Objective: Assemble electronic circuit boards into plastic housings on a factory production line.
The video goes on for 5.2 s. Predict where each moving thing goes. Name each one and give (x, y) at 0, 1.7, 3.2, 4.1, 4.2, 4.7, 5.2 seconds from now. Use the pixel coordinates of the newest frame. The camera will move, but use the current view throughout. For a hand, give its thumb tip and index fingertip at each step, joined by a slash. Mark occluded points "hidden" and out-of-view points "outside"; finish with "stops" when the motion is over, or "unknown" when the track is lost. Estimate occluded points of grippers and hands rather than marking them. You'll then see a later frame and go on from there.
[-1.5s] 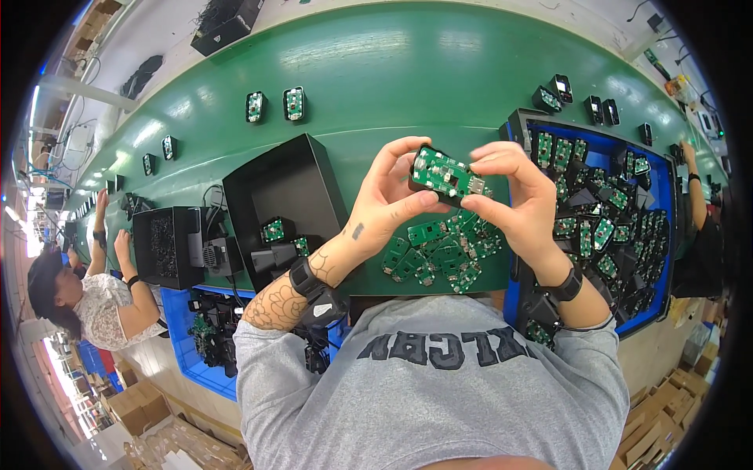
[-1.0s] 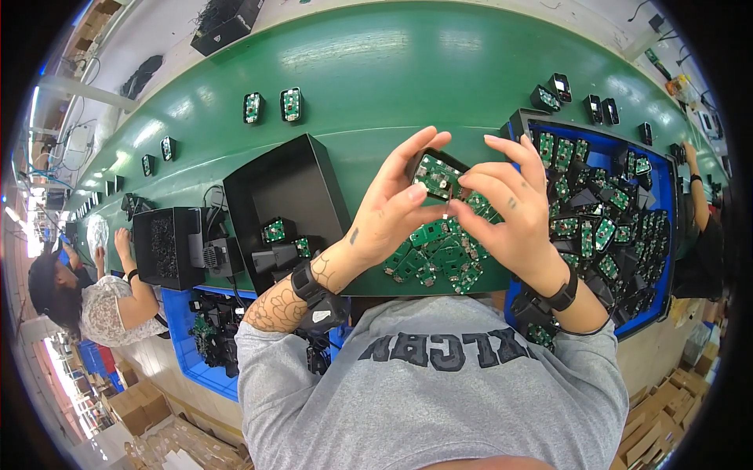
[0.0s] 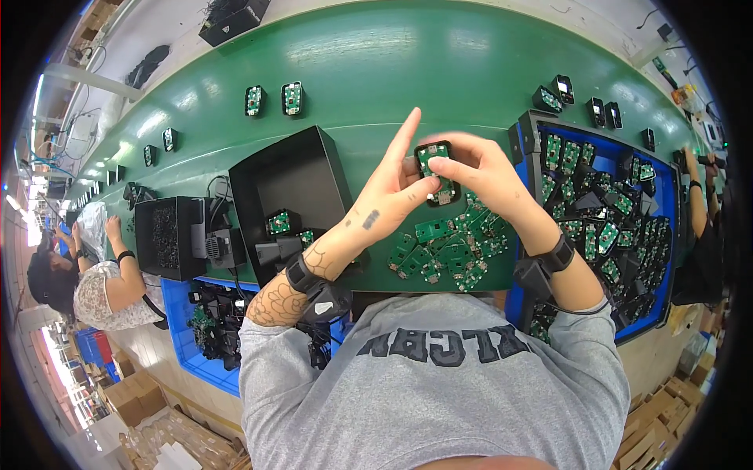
black plastic housing: (437, 173) (429, 148) (447, 160) (446, 160) (445, 159) (438, 161) (444, 179)
green circuit board: (437, 173) (428, 147) (447, 160) (453, 160) (452, 160) (450, 162) (444, 179)
left hand: (439, 186)/(417, 120) (437, 167)/(426, 132) (437, 171)/(440, 139) (439, 174)/(442, 139) (439, 174)/(442, 138) (440, 177)/(440, 142) (423, 174)/(435, 173)
right hand: (440, 157)/(428, 132) (456, 165)/(445, 152) (467, 179)/(465, 169) (469, 174)/(477, 173) (468, 174)/(476, 172) (460, 172)/(463, 169) (490, 179)/(485, 157)

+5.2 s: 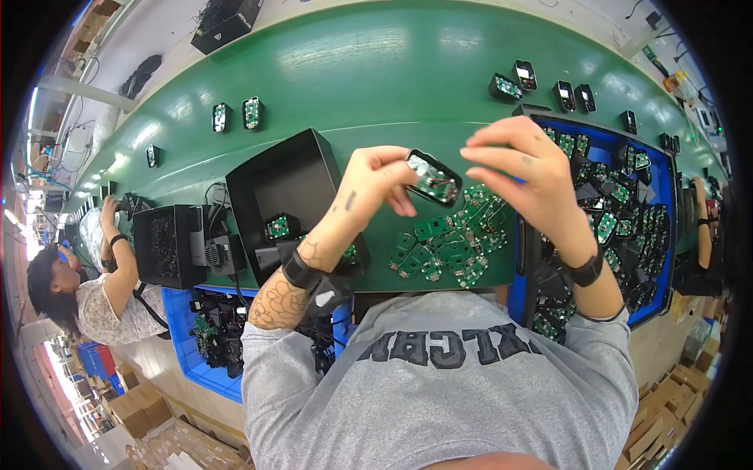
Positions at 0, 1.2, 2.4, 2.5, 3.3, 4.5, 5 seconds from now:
black plastic housing: (432, 179) (435, 155) (437, 140) (423, 125) (337, 90) stops
green circuit board: (432, 179) (435, 155) (444, 142) (430, 128) (338, 89) stops
black housing with green circuit board: (506, 88) (506, 88) (505, 86) (505, 85) (437, 89) stops
black plastic housing: (525, 75) (525, 75) (525, 75) (523, 77) hidden (446, 166) (455, 174)
left hand: (411, 175)/(423, 172) (425, 169)/(420, 130) (419, 159)/(425, 129) (405, 134)/(411, 108) (402, 115)/(398, 75) (417, 165)/(422, 132) (449, 186)/(441, 136)
right hand: (478, 177)/(472, 155) (454, 171)/(455, 163) (481, 120)/(468, 85) (487, 102)/(476, 66) (488, 61)/(498, 61) (443, 235)/(447, 232) (502, 167)/(491, 166)

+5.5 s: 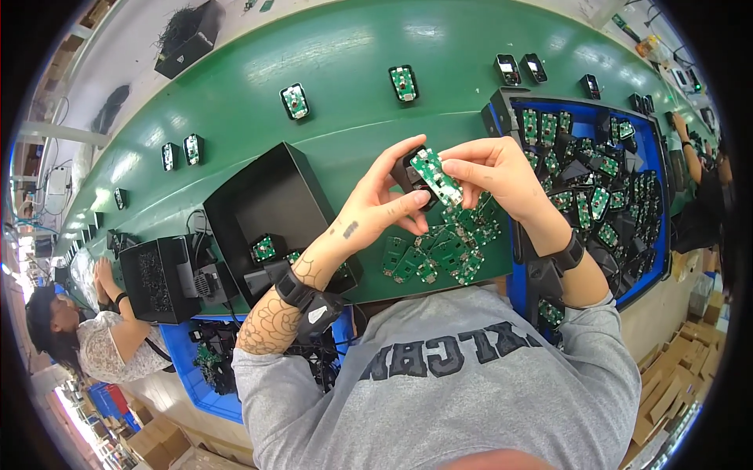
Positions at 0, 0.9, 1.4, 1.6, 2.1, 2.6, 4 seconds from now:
black plastic housing: (416, 179) (420, 177) (420, 179) (420, 180) (419, 180) (406, 163) (408, 177)
green circuit board: (435, 176) (425, 179) (420, 180) (420, 182) (418, 179) (405, 163) (404, 177)
left hand: (427, 196)/(417, 139) (429, 200)/(415, 142) (430, 207)/(417, 143) (429, 207)/(417, 144) (422, 196)/(414, 146) (420, 185)/(393, 140) (401, 186)/(409, 152)
right hand: (446, 166)/(435, 162) (440, 175)/(433, 165) (434, 171)/(433, 139) (425, 174)/(412, 146) (414, 182)/(408, 148) (419, 188)/(406, 165) (423, 166)/(408, 160)

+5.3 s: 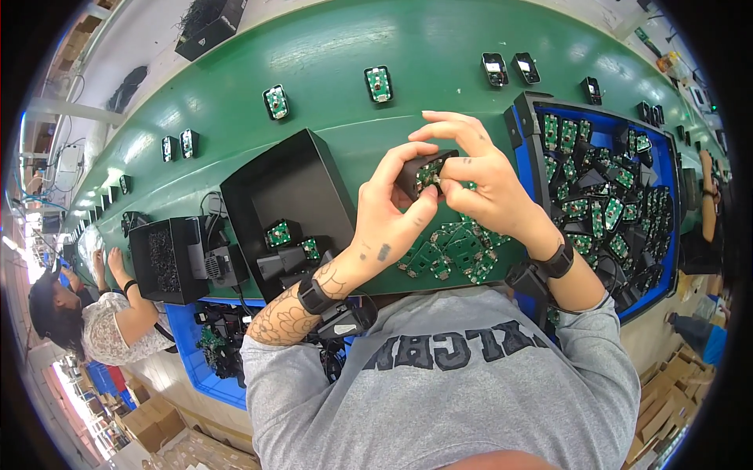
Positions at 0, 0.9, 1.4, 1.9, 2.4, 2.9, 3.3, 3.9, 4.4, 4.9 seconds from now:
black plastic housing: (428, 173) (422, 163) (430, 189) (450, 167) (427, 154) (424, 122) (403, 105) (369, 81) stops
green circuit board: (433, 174) (432, 185) (431, 190) (450, 167) (433, 155) (434, 123) (410, 105) (370, 80) stops
black plastic housing: (494, 70) (494, 70) (494, 70) (494, 70) (494, 70) (494, 70) (494, 70) (494, 70) (494, 70) (455, 82)
green circuit board: hidden hidden hidden hidden hidden hidden hidden (485, 133) (518, 151) (563, 178)
left hand: (433, 189)/(427, 148) (410, 176)/(419, 141) (403, 180)/(426, 183) (436, 183)/(445, 149) (432, 171)/(424, 133) (424, 131)/(417, 99) (389, 74)/(393, 54) unknown
right hand: (450, 185)/(454, 187) (436, 172)/(433, 170) (450, 207)/(450, 201) (469, 182)/(470, 175) (448, 174)/(447, 159) (490, 141)/(477, 121) (493, 173)/(487, 164) (487, 147)/(484, 128) (519, 160)/(514, 138) (565, 186)/(562, 155)

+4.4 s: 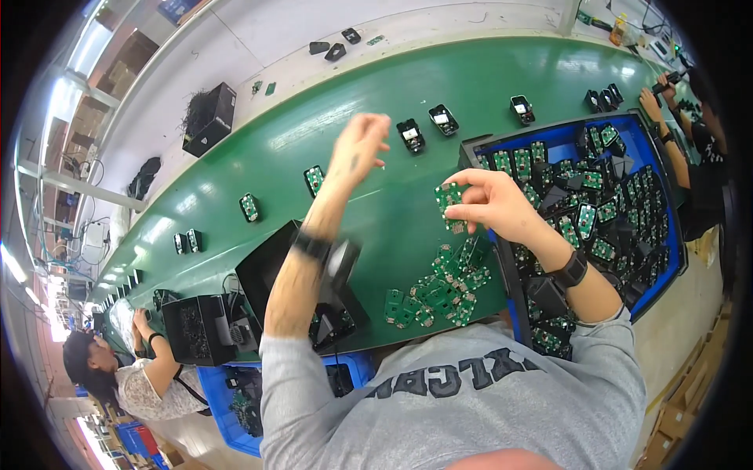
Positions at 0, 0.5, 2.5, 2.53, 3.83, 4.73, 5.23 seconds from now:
black plastic housing: (411, 135) (401, 154) (456, 269) (456, 268) (453, 250) (437, 242) (440, 247)
green circuit board: (452, 206) (500, 214) (462, 269) (461, 267) (453, 250) (437, 242) (440, 248)
left hand: (385, 128)/(377, 135) (401, 145)/(395, 140) (454, 270)/(460, 244) (454, 268)/(460, 242) (454, 262)/(454, 226) (437, 248)/(442, 227) (445, 250)/(441, 232)
right hand: (452, 215)/(447, 194) (503, 221)/(494, 192) (473, 258)/(468, 243) (472, 257)/(469, 242) (455, 250)/(451, 223) (468, 253)/(455, 241) (465, 245)/(458, 241)

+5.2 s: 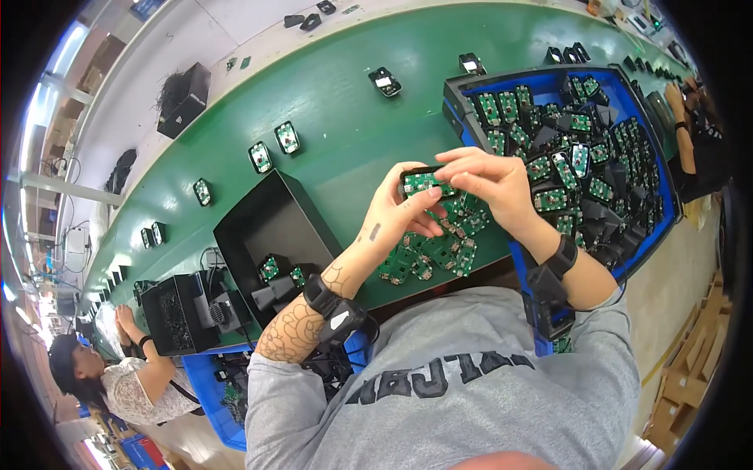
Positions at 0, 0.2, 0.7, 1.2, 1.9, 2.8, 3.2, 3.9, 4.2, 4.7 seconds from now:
black plastic housing: (428, 183) (425, 182) (429, 183) (433, 194) (432, 198) (409, 201) (399, 203) (402, 194) (400, 192) (411, 207)
green circuit board: (428, 184) (424, 183) (429, 184) (437, 193) (439, 198) (410, 203) (406, 199) (402, 194) (400, 192) (411, 208)
left hand: (435, 185)/(428, 172) (433, 186)/(434, 176) (427, 185)/(432, 173) (430, 205)/(429, 175) (437, 213)/(432, 179) (413, 215)/(412, 193) (410, 212)/(404, 189) (410, 207)/(403, 178) (392, 197)/(401, 198) (400, 212)/(414, 216)
right hand: (456, 177)/(448, 174) (448, 200)/(434, 180) (458, 176)/(443, 176) (459, 202)/(457, 204) (457, 211)/(462, 212) (427, 222)/(433, 225) (418, 216)/(424, 216) (421, 202)/(421, 193) (426, 209)/(424, 199) (435, 219)/(437, 213)

